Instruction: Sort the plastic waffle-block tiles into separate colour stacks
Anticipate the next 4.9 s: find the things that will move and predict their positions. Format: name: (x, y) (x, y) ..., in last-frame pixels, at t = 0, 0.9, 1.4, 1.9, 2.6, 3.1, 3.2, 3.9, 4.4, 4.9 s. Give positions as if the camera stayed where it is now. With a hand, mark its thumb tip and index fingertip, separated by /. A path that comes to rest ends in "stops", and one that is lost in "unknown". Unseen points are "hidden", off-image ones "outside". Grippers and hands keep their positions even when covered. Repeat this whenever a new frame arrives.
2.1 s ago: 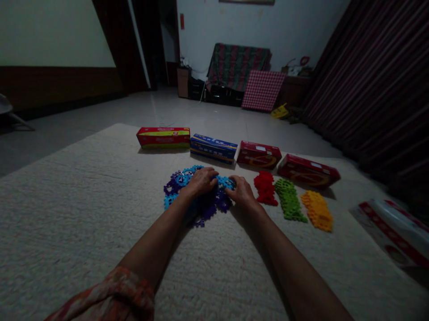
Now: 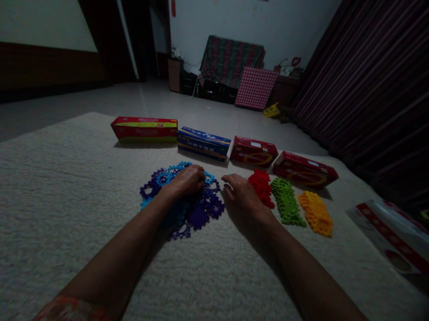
light blue waffle tile: hidden hidden (202, 176) (206, 178) (213, 175) (217, 179) (217, 179) (214, 179) (236, 178) (236, 179)
left hand: (200, 181)/(204, 184) (204, 168)/(209, 163) (191, 166)/(194, 165) (201, 179)/(205, 172) (206, 174)/(210, 171) (212, 177)/(216, 175) (212, 177)/(216, 175) (214, 180)/(218, 180) (199, 164)/(200, 163) (196, 161)/(197, 161)
right hand: (227, 187)/(219, 181) (222, 185)/(217, 177) (216, 190)/(206, 184) (214, 190)/(208, 186) (218, 182)/(217, 176) (222, 177)/(221, 178) (222, 176)/(221, 178) (214, 188)/(214, 170) (239, 182)/(234, 174) (214, 181)/(210, 175)

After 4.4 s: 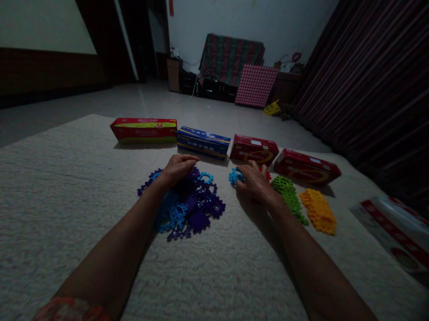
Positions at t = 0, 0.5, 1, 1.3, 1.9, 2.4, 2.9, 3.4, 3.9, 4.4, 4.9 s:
light blue waffle tile: (206, 178) (206, 178) (206, 179) (214, 171) (235, 176) (229, 177) (229, 177) (229, 177) (229, 177) (229, 177) hidden
light blue waffle tile: hidden hidden hidden hidden hidden (184, 165) (186, 165) (188, 160) (202, 160) (205, 164) (205, 165)
left hand: (198, 163)/(200, 162) (196, 160)/(197, 160) (193, 161)/(196, 160) (194, 161)/(197, 160) (191, 159)/(194, 159) (171, 158)/(174, 154) (179, 171)/(186, 168) (186, 166)/(190, 164) (202, 162)/(201, 166) (210, 172)/(208, 173) (210, 172)/(209, 174)
right hand: (239, 181)/(234, 173) (215, 180)/(210, 175) (208, 184)/(203, 179) (220, 179)/(213, 169) (244, 181)/(231, 167) (229, 175)/(219, 163) (207, 181)/(200, 176) (207, 178)/(201, 171) (206, 172)/(207, 159) (204, 174)/(208, 156) (204, 175)/(206, 162)

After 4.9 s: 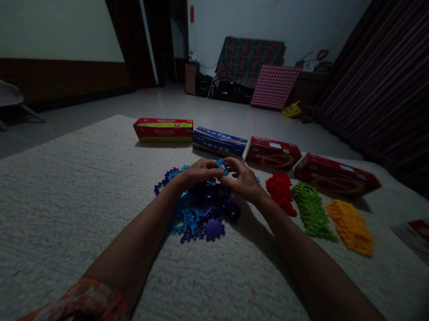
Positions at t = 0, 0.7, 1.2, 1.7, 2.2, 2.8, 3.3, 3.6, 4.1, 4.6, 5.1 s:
light blue waffle tile: (222, 166) (252, 177) (252, 179) (252, 179) (252, 179) (252, 179) (252, 179) hidden hidden hidden hidden
light blue waffle tile: hidden hidden (191, 170) (191, 170) (189, 169) (210, 161) (218, 170) (226, 166) (250, 178) stops
left hand: (226, 173)/(224, 175) (198, 150)/(195, 151) (183, 162)/(188, 157) (184, 169)/(188, 163) (184, 167)/(187, 165) (207, 164)/(210, 163) (217, 173)/(219, 174) (216, 169)/(218, 165) (194, 159)/(197, 155) (202, 183)/(209, 175) (193, 174)/(202, 161)
right hand: (219, 176)/(221, 163) (258, 185)/(248, 167) (230, 181)/(223, 171) (221, 186)/(216, 180) (221, 186)/(216, 182) (218, 179)/(217, 166) (216, 180)/(219, 160) (224, 176)/(225, 157) (251, 185)/(245, 171) (220, 188)/(214, 179) (218, 194)/(212, 192)

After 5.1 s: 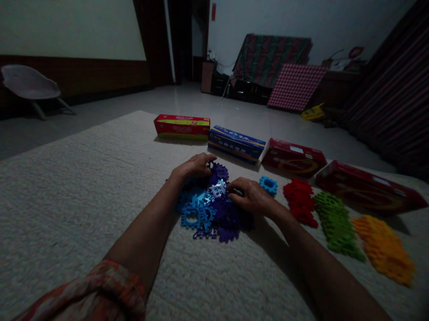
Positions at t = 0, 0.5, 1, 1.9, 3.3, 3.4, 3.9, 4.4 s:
light blue waffle tile: hidden hidden hidden hidden (193, 200) (193, 200) (204, 192) (261, 208)
pile of purple and blue waffle tiles: (214, 202) (213, 203) (213, 203) (213, 203) (206, 192) (206, 191) (203, 192) (198, 190)
left hand: (208, 172)/(217, 160) (211, 178)/(219, 175) (206, 184)/(216, 181) (207, 172)/(216, 173) (186, 185)/(188, 188) (186, 184)/(189, 188) (198, 179)/(205, 177) (252, 194)/(259, 190)
right hand: (232, 194)/(226, 192) (231, 187)/(221, 183) (231, 187)/(221, 184) (223, 191)/(217, 187) (193, 210)/(195, 191) (193, 210)/(194, 190) (202, 196)/(200, 177) (261, 207)/(258, 194)

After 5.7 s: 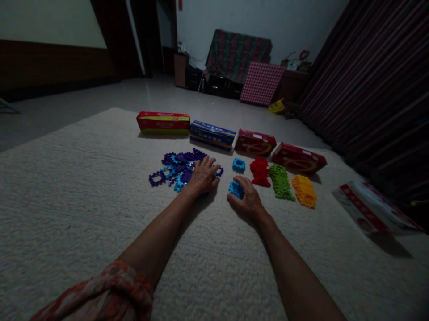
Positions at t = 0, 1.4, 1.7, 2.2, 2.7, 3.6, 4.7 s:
light blue waffle tile: (236, 188) (236, 188) (237, 189) (237, 190) (239, 188) (240, 162) (240, 162)
left hand: (215, 179)/(220, 169) (227, 178)/(226, 182) (229, 178)/(231, 181) (219, 175)/(221, 179) (222, 177)/(225, 181) (222, 175)/(226, 178) (174, 161)/(176, 152)
right hand: (231, 194)/(232, 178) (239, 197)/(239, 183) (237, 198)/(235, 187) (237, 197)/(234, 188) (238, 193)/(237, 183) (241, 169)/(237, 158) (228, 187)/(226, 182)

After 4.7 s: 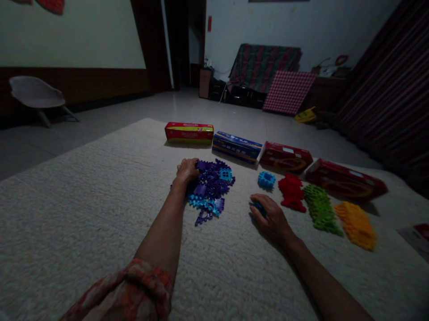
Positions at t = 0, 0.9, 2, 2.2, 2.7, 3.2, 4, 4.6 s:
light blue four-hole waffle tile: (259, 208) (259, 208) (259, 208) (259, 208) (261, 213) (263, 213) (249, 211) (251, 213)
light blue four-hole waffle tile: (226, 174) (227, 170) (239, 196) stops
left hand: (195, 171)/(199, 162) (220, 171)/(224, 166) (215, 168)/(220, 167) (192, 172)/(196, 168) (185, 180)/(189, 172) (208, 174)/(210, 171) (206, 186)/(211, 180) (223, 205)/(229, 199)
right hand: (253, 207)/(251, 201) (257, 202)/(253, 196) (259, 198)/(256, 194) (260, 198)/(257, 195) (259, 211)/(260, 201) (256, 212)/(257, 201) (248, 218)/(245, 207) (251, 217)/(250, 211)

